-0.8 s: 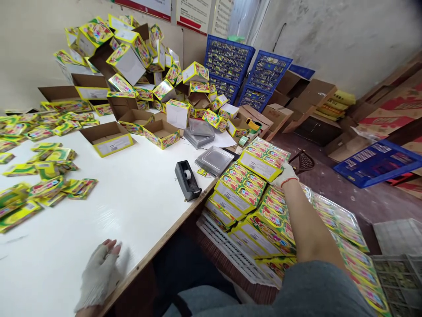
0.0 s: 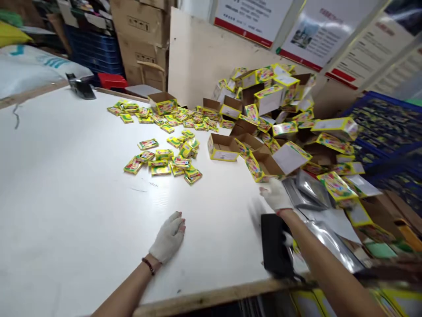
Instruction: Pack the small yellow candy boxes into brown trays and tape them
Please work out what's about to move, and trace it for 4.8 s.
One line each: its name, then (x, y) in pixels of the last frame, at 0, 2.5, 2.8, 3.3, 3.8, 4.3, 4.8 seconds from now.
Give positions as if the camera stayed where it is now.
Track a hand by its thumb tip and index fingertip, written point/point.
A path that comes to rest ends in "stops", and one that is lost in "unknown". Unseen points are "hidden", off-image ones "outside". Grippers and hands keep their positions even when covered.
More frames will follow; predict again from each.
open brown cardboard tray: (225, 147) (225, 147) (189, 262) (195, 293) stops
small yellow candy box: hidden (128, 224) (130, 232) (171, 249) (182, 291) (177, 295) (181, 293)
small yellow candy box: hidden (122, 245) (122, 245) (122, 245) (122, 245) (128, 245) (176, 251)
small yellow candy box: hidden (101, 218) (90, 240) stops
small yellow candy box: hidden (89, 253) (87, 262) stops
left hand: (181, 229)/(185, 228) (107, 213)/(108, 205) (138, 218)/(142, 206) (152, 284)/(163, 274) (165, 290)/(166, 268) (114, 268)/(122, 254) (155, 268)/(162, 251)

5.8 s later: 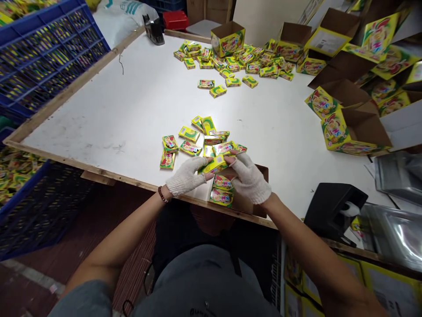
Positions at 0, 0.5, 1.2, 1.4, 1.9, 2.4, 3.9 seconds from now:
small yellow candy box: (215, 164) (228, 168) (220, 171) (221, 171) (224, 170) stops
small yellow candy box: (170, 143) (170, 143) (169, 146) (169, 147) (232, 164) (246, 204) (244, 203)
small yellow candy box: (168, 159) (168, 159) (168, 159) (168, 159) (168, 159) (171, 157) (248, 186)
left hand: (213, 174)/(213, 160) (216, 170)/(220, 158) (174, 154)/(171, 140) (176, 156)/(172, 144) (229, 185)/(228, 152) (180, 163)/(166, 148) (205, 157)/(205, 146)
right hand: (230, 173)/(222, 163) (237, 170)/(233, 166) (230, 177)/(223, 170) (228, 178)/(222, 173) (230, 168)/(227, 163) (244, 202)/(241, 199) (259, 187)/(252, 180)

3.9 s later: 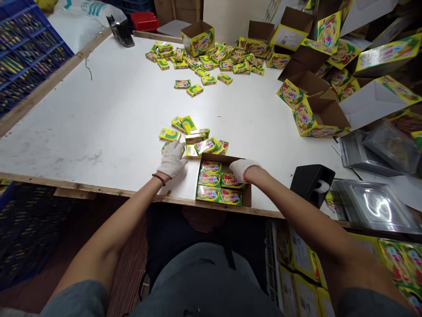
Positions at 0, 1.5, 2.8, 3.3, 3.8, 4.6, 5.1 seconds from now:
small yellow candy box: (171, 148) (229, 169) hidden hidden (231, 170) hidden hidden
small yellow candy box: (205, 146) (205, 146) (205, 146) (205, 146) (204, 148) (203, 153) (209, 177)
left hand: (187, 158)/(186, 147) (224, 191)/(219, 190) (241, 190)/(241, 175) (234, 174)/(234, 172) (191, 159)/(194, 153) (199, 161)/(198, 160) (193, 165)/(194, 152)
right hand: (242, 179)/(235, 174) (238, 169)/(234, 165) unknown

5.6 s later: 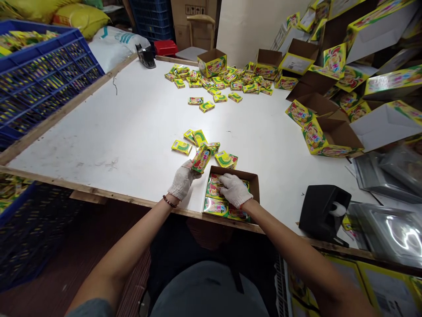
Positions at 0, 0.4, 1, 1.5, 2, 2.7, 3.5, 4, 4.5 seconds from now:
small yellow candy box: (205, 150) (205, 150) (205, 150) (205, 151) (207, 154) (214, 163) (223, 175) (232, 194) (237, 193)
small yellow candy box: (201, 159) (224, 171) (225, 176) (217, 178) (219, 175) hidden hidden hidden (223, 176)
left hand: (196, 161)/(200, 162) (207, 160)/(211, 159) (219, 164)/(223, 160) (210, 161)/(214, 156) (200, 154)/(202, 151) (209, 165)/(205, 164) (220, 173)/(219, 165) (230, 192)/(232, 191) (224, 160)/(230, 159)
right hand: (217, 185)/(215, 182) (228, 173)/(224, 164) (236, 183)/(230, 175) (223, 182)/(220, 182) (221, 185)/(219, 185) (226, 182)/(226, 172) (237, 168)/(230, 160) (242, 204)/(240, 199) (242, 203)/(239, 201)

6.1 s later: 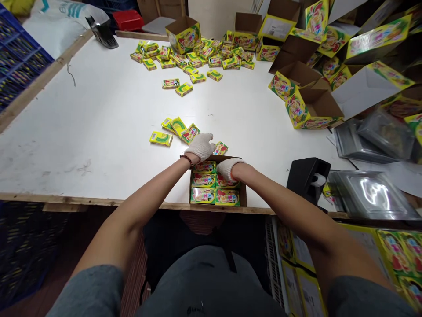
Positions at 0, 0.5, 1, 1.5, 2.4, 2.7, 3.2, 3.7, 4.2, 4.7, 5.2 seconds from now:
small yellow candy box: (161, 138) (161, 138) (161, 138) (161, 138) (161, 138) (161, 138) (165, 154) (168, 160) (200, 160) (210, 160) (200, 179)
small yellow candy box: (191, 134) (191, 134) (191, 134) (191, 134) (191, 134) (188, 135) (204, 147) (213, 182) (223, 182) stops
small yellow candy box: (220, 149) (221, 147) (226, 150) (224, 169) (224, 169) (224, 169) (224, 169) (224, 169) hidden hidden hidden
left hand: (212, 145)/(211, 141) (221, 153)/(220, 145) (217, 155)/(215, 152) (215, 177)/(214, 175) (236, 194)/(234, 180) (179, 144)/(183, 139) (163, 162)/(165, 155) (166, 159)/(167, 160) (196, 164)/(195, 165) (197, 148)/(197, 147) (178, 130)/(180, 128)
right hand: (230, 180)/(223, 178) (222, 181)/(217, 175) (231, 152)/(227, 146) (230, 164)/(224, 163) (241, 163)/(237, 166) (206, 142)/(199, 138) (204, 153)/(204, 141) (210, 190)/(207, 188) (211, 167)/(208, 154) (208, 165)/(207, 159) (200, 178)/(199, 178)

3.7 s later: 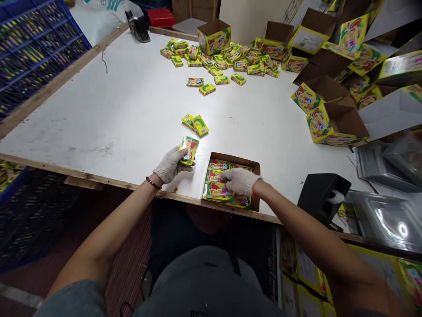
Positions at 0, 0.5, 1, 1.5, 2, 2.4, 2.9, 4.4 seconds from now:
small yellow candy box: (189, 151) (223, 154) (231, 156) (215, 175) (215, 176) (215, 176) (215, 176) hidden
small yellow candy box: (200, 126) (200, 126) (200, 126) (203, 126) (225, 148) (222, 164) (217, 163) (217, 163)
small yellow candy box: (189, 121) (189, 121) (189, 121) (189, 121) (189, 121) (189, 121) (189, 116) (244, 170)
small yellow candy box: (228, 179) (239, 180) (239, 180) (239, 180) (239, 180) hidden hidden hidden
left hand: (190, 149)/(189, 150) (219, 158)/(217, 159) (221, 143)/(220, 142) (199, 124)/(201, 122) (216, 144)/(222, 137) (215, 160)/(216, 159) (198, 125)/(203, 120) (225, 182)/(229, 178)
right hand: (226, 186)/(222, 183) (232, 163)/(229, 150) (229, 161)/(228, 155) (215, 173)/(214, 173) (236, 146)/(235, 143) (231, 164)/(224, 164) (217, 174)/(219, 162) (236, 192)/(233, 185)

